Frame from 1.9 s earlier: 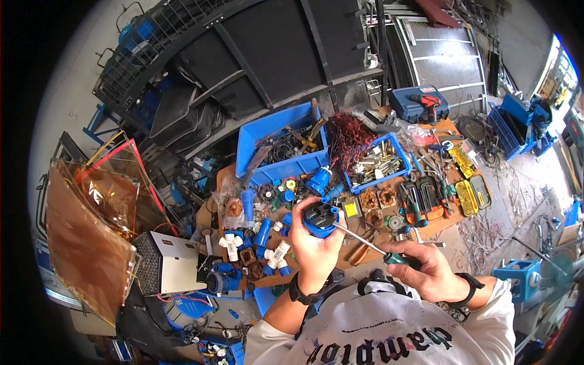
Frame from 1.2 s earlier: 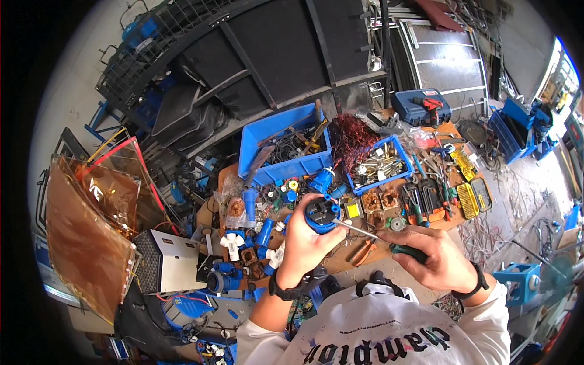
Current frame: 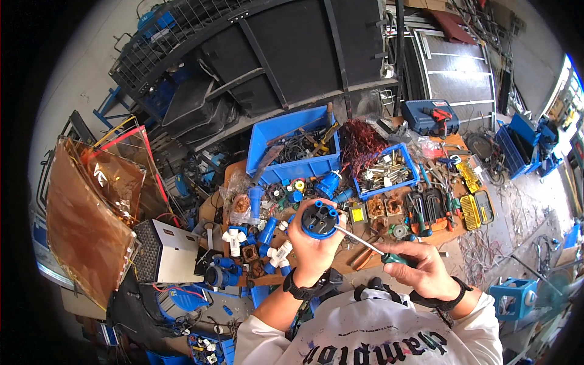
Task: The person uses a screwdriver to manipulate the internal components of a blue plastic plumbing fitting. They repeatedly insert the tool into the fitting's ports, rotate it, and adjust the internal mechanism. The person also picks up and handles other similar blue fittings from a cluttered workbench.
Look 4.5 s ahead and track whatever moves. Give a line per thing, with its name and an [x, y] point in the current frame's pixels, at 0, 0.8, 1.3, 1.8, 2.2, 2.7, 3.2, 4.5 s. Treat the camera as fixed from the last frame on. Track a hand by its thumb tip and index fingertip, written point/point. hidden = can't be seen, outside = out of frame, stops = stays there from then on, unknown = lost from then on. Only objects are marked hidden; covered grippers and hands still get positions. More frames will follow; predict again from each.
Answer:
blue plastic fitting with black top: [319, 221] [317, 223] [322, 218] [323, 210] [322, 218] [323, 223] [312, 211] [324, 223]
green-handled screwdriver: [377, 251] [374, 250] [376, 242] [389, 238] [386, 239] [384, 237] [387, 236] [385, 245]
left hand: [343, 218]/[329, 206] [339, 218]/[326, 208] [344, 216]/[330, 206] [337, 221]/[338, 203] [343, 225]/[342, 218] [331, 218]/[341, 224] [306, 196]/[324, 206] [344, 229]/[328, 206]
right hand: [386, 271]/[377, 250] [385, 267]/[373, 248] [388, 260]/[376, 241] [399, 258]/[389, 239] [398, 259]/[388, 237] [395, 258]/[386, 238] [397, 256]/[388, 235] [399, 266]/[388, 243]

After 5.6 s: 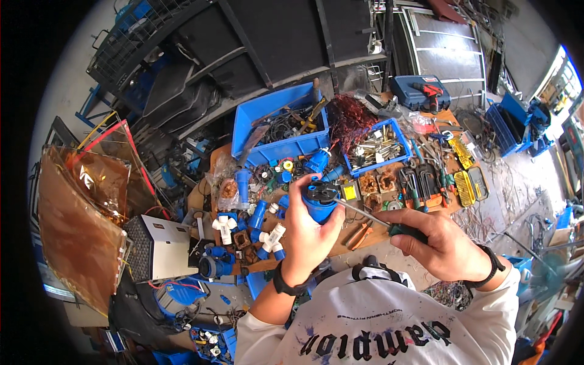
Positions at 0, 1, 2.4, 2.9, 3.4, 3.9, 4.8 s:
blue plastic fitting with black top: [320, 200] [320, 192] [309, 204] [314, 212] [309, 212] [306, 208] [302, 206]
green-handled screwdriver: [383, 223] [379, 222] [388, 231] [394, 236] [389, 238] [376, 237] [386, 238]
left hand: [341, 205]/[318, 179] [347, 195]/[333, 185] [337, 210]/[336, 213] [343, 221]/[342, 220] [335, 218]/[332, 218] [333, 214]/[328, 208] [328, 212]/[324, 205]
right hand: [397, 244]/[383, 218] [393, 240]/[380, 214] [407, 250]/[393, 226] [414, 254]/[397, 230] [410, 258]/[392, 229] [393, 258]/[379, 228] [406, 259]/[390, 234]

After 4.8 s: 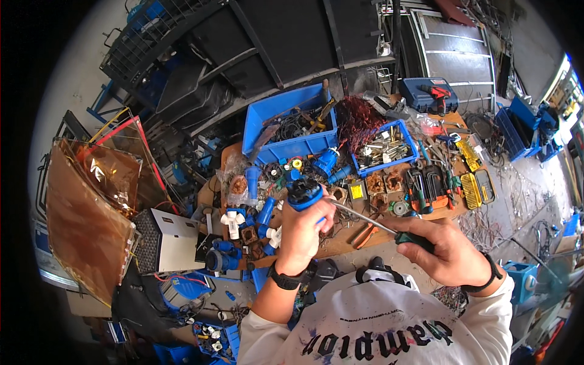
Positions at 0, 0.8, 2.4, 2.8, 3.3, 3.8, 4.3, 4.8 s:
blue plastic fitting with black top: [306, 195] [320, 206] [318, 200] [322, 199] [317, 199] [320, 196] [327, 190] [333, 197]
green-handled screwdriver: [383, 227] [398, 224] [390, 224] [397, 220] [387, 226] [397, 224] [412, 218] [425, 221]
left hand: [329, 202]/[327, 196] [341, 212]/[346, 205] [345, 209]/[343, 202] [348, 209]/[344, 203] [343, 208]/[339, 204] [347, 204]/[337, 198] [338, 204]/[338, 180] [358, 207]/[352, 187]
right hand: [403, 249]/[387, 223] [419, 244]/[398, 220] [413, 245]/[395, 218] [418, 240]/[400, 214] [402, 244]/[384, 220] [411, 240]/[396, 217] [426, 240]/[412, 217] [438, 243]/[423, 222]

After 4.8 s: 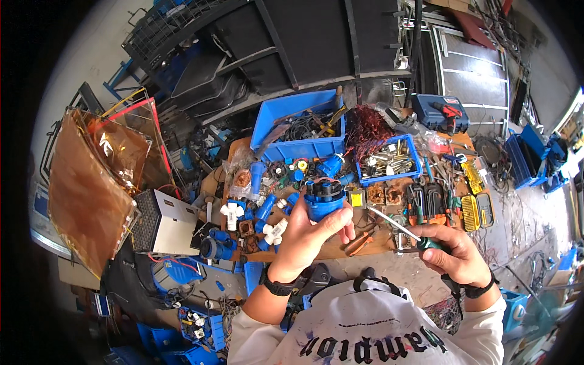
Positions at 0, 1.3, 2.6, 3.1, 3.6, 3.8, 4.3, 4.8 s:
blue plastic fitting with black top: [324, 200] [352, 220] [350, 235] [353, 231] [350, 233] [347, 229] [343, 224] [340, 226]
green-handled screwdriver: [412, 235] [427, 247] [425, 259] [428, 258] [422, 261] [419, 255] stops
left hand: [346, 212]/[344, 193] [374, 236]/[367, 212] [375, 250]/[373, 239] [377, 248]/[375, 242] [376, 250]/[372, 240] [373, 244]/[367, 233] [362, 233]/[352, 213] [365, 237]/[348, 212]
right hand: [422, 257]/[410, 235] [440, 267]/[428, 241] [436, 279]/[426, 252] [443, 278]/[428, 253] [432, 280]/[418, 254] [428, 274]/[415, 250] [436, 270]/[423, 246] [436, 276]/[422, 247]

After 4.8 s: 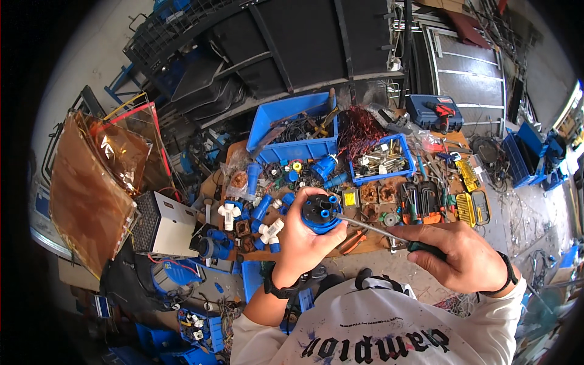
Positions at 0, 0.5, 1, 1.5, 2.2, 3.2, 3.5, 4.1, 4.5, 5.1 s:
blue plastic fitting with black top: [321, 214] [316, 213] [320, 217] [310, 219] [312, 222] [321, 212] [322, 217] [315, 212] [312, 207] [310, 206]
green-handled screwdriver: [397, 238] [395, 239] [402, 242] [389, 248] [385, 251] [397, 229] [399, 233] [379, 238] [371, 237] [373, 232]
left hand: [345, 224]/[329, 201] [346, 220]/[334, 203] [347, 227]/[339, 210] [338, 234]/[332, 221] [337, 234]/[331, 224] [340, 225]/[343, 217] [347, 226]/[342, 216] [338, 219]/[333, 211] [336, 210]/[329, 204] [335, 211]/[329, 203]
right hand: [415, 260]/[398, 231] [414, 267]/[397, 233] [423, 265]/[402, 234] [417, 275]/[396, 243] [405, 278]/[388, 245] [423, 251]/[408, 227] [427, 254]/[409, 230] [406, 267]/[388, 231] [389, 261]/[376, 232] [391, 254]/[377, 227]

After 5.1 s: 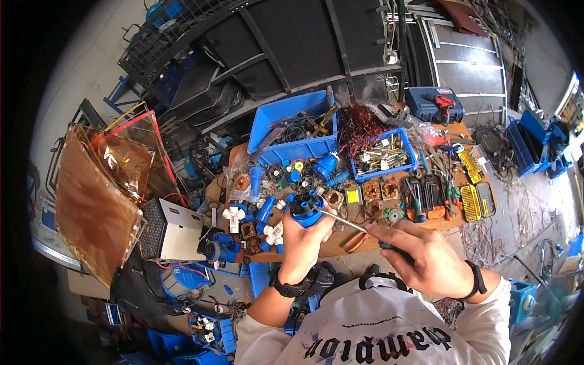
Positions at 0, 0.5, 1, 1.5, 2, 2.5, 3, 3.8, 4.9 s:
blue plastic fitting with black top: [307, 209] [310, 212] [312, 214] [316, 224] [317, 231] [317, 236] [310, 227] [306, 225] [303, 228]
green-handled screwdriver: [370, 234] [389, 237] [401, 237] [399, 247] [398, 248] [393, 253] [377, 250] [367, 250] [376, 252]
left hand: [332, 212]/[326, 205] [329, 226]/[332, 214] [332, 233]/[324, 199] [339, 232]/[312, 203] [339, 233]/[312, 209] [343, 241]/[323, 219] [340, 228]/[318, 214] [331, 219]/[311, 212] [331, 217]/[309, 211]
right hand: [389, 256]/[374, 228] [412, 257]/[392, 227] [417, 255]/[402, 229] [415, 264]/[399, 241] [424, 265]/[405, 245] [421, 266]/[400, 249] [403, 268]/[380, 245] [384, 271]/[369, 243] [395, 266]/[376, 247]

